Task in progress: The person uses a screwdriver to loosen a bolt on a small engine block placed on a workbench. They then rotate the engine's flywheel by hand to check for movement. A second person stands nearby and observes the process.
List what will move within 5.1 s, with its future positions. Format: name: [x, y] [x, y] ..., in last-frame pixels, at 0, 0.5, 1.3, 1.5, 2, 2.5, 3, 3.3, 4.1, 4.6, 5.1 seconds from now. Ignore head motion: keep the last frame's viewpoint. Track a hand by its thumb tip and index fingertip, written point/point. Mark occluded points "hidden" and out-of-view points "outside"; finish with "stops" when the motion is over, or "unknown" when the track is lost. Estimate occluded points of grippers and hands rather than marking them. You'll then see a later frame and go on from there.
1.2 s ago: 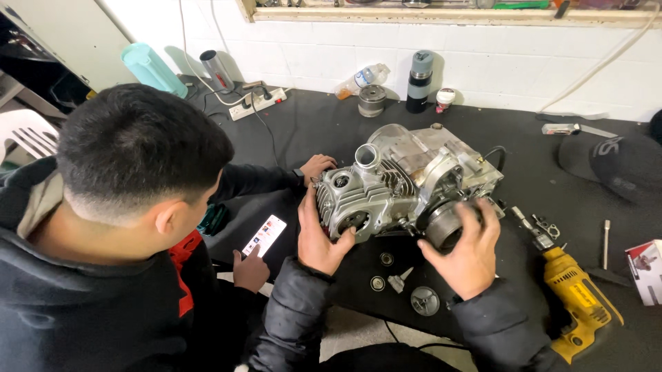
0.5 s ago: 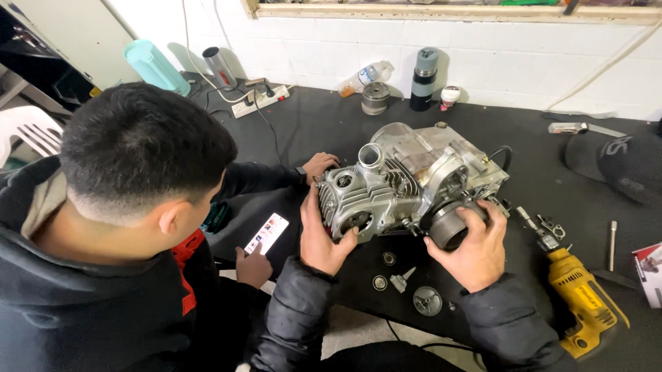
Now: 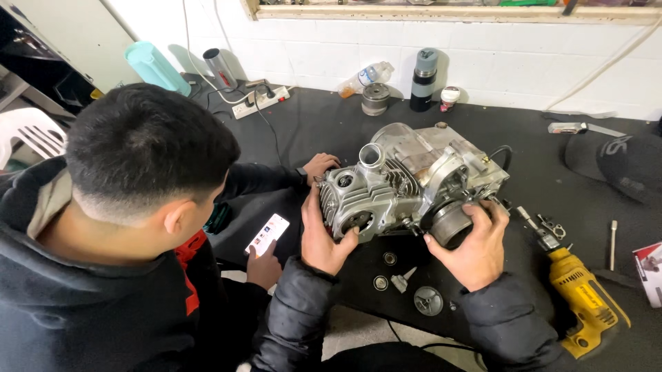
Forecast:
right hand: [430, 236]/[470, 204] [430, 237]/[472, 205] [431, 237]/[475, 203] [430, 237]/[474, 204] [430, 239]/[471, 204] [430, 238]/[471, 205] [429, 238]/[472, 203] [430, 238]/[475, 202] [439, 227]/[455, 189] [412, 185]/[409, 176] [410, 191]/[413, 185]

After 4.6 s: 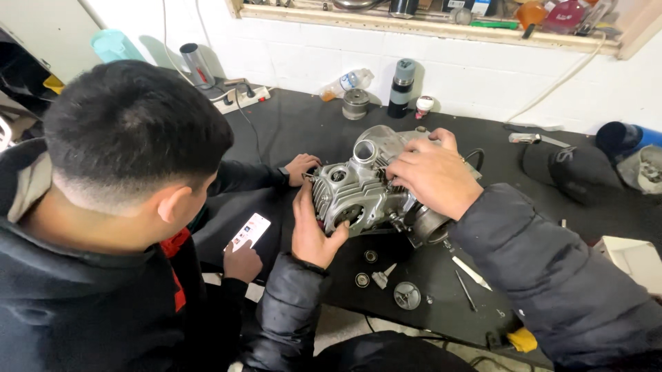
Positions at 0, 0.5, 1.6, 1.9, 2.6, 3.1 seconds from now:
left hand: [344, 223]/[305, 180] [343, 224]/[305, 180] [345, 224]/[306, 181] [345, 224]/[307, 180] [351, 226]/[341, 170] [324, 231]/[294, 195]
right hand: [395, 183]/[392, 174] [393, 189]/[396, 183] [395, 192]/[390, 184] [396, 184]/[398, 176] [458, 193]/[453, 155] outside

